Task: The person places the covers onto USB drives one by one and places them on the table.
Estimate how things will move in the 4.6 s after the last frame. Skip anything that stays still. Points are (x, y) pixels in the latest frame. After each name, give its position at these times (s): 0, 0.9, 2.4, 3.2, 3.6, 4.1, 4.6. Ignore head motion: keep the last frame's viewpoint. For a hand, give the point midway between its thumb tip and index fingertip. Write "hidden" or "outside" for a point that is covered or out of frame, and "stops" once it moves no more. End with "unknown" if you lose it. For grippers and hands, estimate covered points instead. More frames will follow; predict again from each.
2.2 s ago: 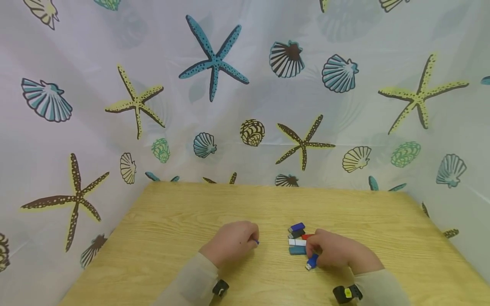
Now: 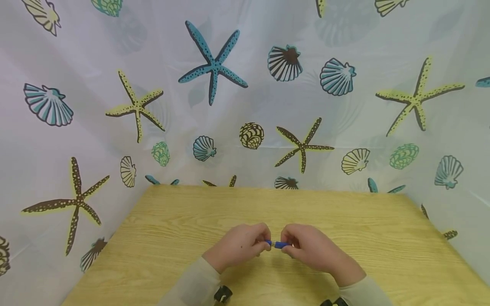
bright blue USB drive: (281, 245) (280, 246) (280, 242) (292, 238) (297, 253) (297, 257) (303, 262)
bright blue USB cap: (269, 243) (271, 244) hidden (285, 238) (291, 253) (292, 258) (293, 263)
right hand: (283, 243) (281, 243) (280, 239) (290, 234) (296, 245) (297, 249) unknown

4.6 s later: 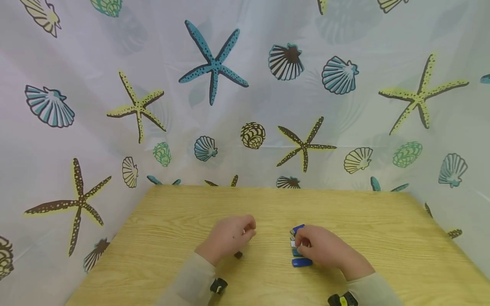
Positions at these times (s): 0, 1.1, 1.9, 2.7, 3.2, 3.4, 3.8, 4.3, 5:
dark blue USB cap: hidden (237, 238) (241, 232) (247, 230) (249, 232) (250, 232) (250, 233) (253, 234) (256, 235)
left hand: (256, 228) (240, 236) (246, 228) (253, 227) (255, 229) (256, 230) (257, 231) (259, 231) (262, 233)

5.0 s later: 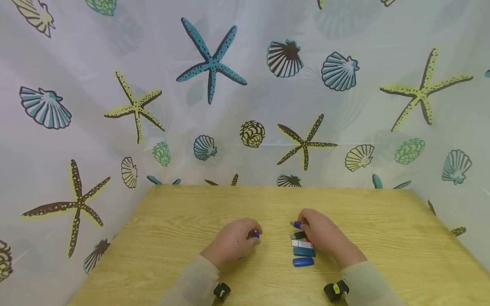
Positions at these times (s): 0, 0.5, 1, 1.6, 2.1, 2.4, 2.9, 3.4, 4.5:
dark blue USB drive: (297, 224) (285, 229) (276, 236) (276, 238) (275, 237) (275, 237) (276, 237) (275, 237) hidden
dark blue USB cap: (256, 235) (258, 237) (261, 236) (264, 236) (265, 237) (266, 236) (266, 235) (267, 237) (269, 239)
right hand: (298, 221) (287, 225) (278, 231) (277, 232) unknown

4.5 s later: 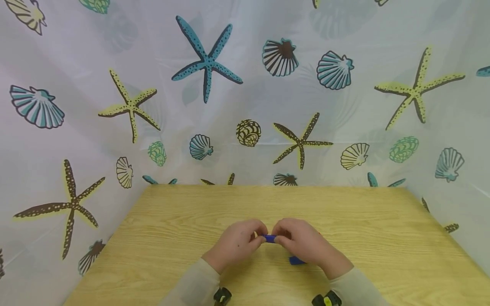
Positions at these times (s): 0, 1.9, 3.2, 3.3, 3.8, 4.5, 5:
dark blue USB cap: (266, 238) (288, 245) stops
black USB cap: hidden (236, 253) (240, 253) (241, 252) (245, 243) (248, 237) (249, 238)

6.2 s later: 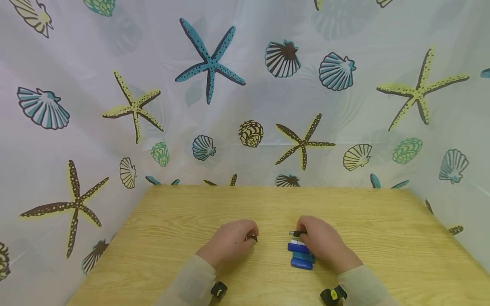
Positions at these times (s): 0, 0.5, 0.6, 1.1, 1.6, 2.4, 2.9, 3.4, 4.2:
black USB drive: (297, 234) (287, 229) (285, 230) (277, 231) (275, 234) (274, 236) (273, 239) (273, 239) (300, 233)
black USB cap: (254, 238) (255, 236) (255, 236) (260, 234) (262, 234) (265, 236) (266, 238) (266, 238) (294, 233)
left hand: (257, 234) (258, 233) (259, 233) (263, 231) (266, 231) (269, 234) (268, 237) (270, 236) (267, 231)
right hand: (298, 229) (287, 227) (285, 227) (278, 228) (276, 231) (274, 233) (274, 236) (274, 236) (299, 225)

